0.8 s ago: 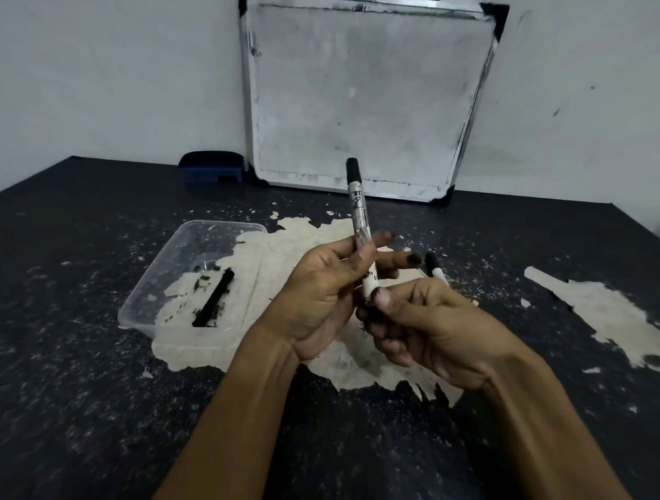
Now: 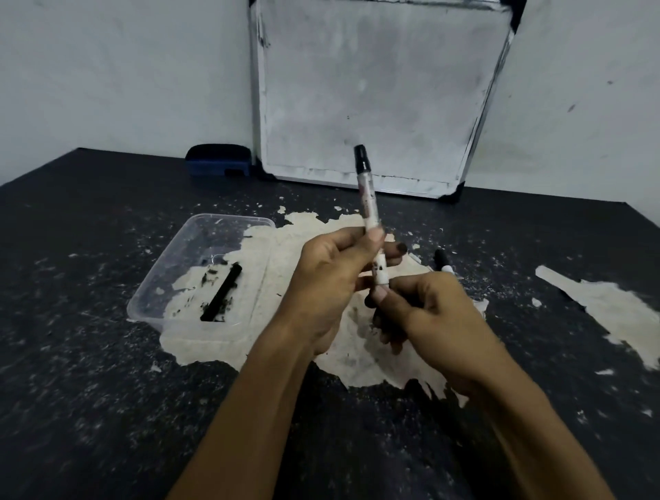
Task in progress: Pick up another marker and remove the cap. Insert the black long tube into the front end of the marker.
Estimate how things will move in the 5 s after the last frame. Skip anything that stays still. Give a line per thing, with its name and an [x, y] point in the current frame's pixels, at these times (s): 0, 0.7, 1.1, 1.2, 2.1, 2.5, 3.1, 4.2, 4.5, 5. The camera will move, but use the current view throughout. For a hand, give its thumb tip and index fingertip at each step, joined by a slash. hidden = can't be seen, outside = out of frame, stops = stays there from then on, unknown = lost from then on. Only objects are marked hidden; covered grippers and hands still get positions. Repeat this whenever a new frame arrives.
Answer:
white marker with red label: [371, 216] [313, 203] [323, 224] [324, 224] [256, 178] [66, 176] [76, 178] [344, 242] [338, 241] [361, 250]
thin black ink tube: hidden [373, 276] [357, 306] [357, 306] [360, 289] [249, 266] [252, 294] stops
long black ink tube: hidden hidden hidden hidden [299, 295] [299, 295] [299, 295] [404, 252] [385, 263] [403, 276]
small marker end cap: [383, 290] [404, 285] [410, 300] [412, 299] [406, 302] [403, 304] [403, 304] hidden hidden hidden
left hand: [380, 234]/[390, 239] [345, 223]/[338, 217] [354, 235]/[348, 235] [353, 236]/[347, 235] [281, 183]/[281, 178] [94, 173]/[102, 172] [108, 183]/[115, 182] [359, 238]/[363, 242] [350, 238]/[356, 241] [384, 257]/[389, 263]
right hand: [376, 289]/[371, 311] [392, 290]/[414, 314] [407, 301]/[426, 310] [408, 300]/[427, 309] [355, 289]/[369, 303] [246, 270]/[261, 281] [269, 244]/[282, 264] [412, 268]/[421, 262] [395, 279]/[403, 277] [387, 279]/[401, 263]

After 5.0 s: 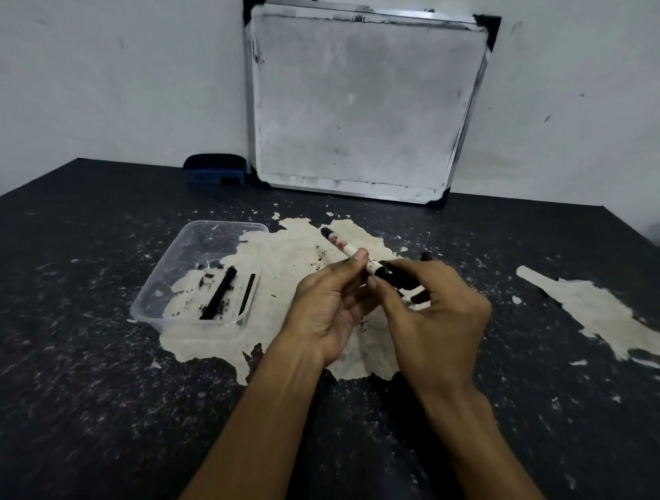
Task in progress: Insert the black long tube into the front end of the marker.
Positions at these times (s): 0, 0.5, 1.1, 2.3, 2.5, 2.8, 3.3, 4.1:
white marker with red label: [350, 250] [335, 254] [325, 253] [344, 253] [348, 253] [353, 253] [405, 280] [426, 282]
small marker end cap: hidden [399, 297] [383, 267] [387, 288] [388, 290] [386, 294] hidden hidden
white marker with black cap: [428, 259] [428, 259] [428, 259] [428, 259] [428, 259] [428, 259] [450, 291] [447, 285]
left hand: [371, 257]/[375, 263] [344, 248]/[350, 251] [348, 251]/[353, 256] [371, 266]/[376, 268] [376, 269]/[379, 268] [378, 271]/[381, 272] [426, 302]/[412, 295] [435, 283]/[419, 300]
right hand: [373, 277]/[386, 262] [407, 283]/[417, 270] [385, 276]/[395, 259] [380, 288]/[388, 276] [384, 290]/[391, 282] [379, 299]/[386, 296] [451, 291]/[459, 280] [446, 297]/[442, 284]

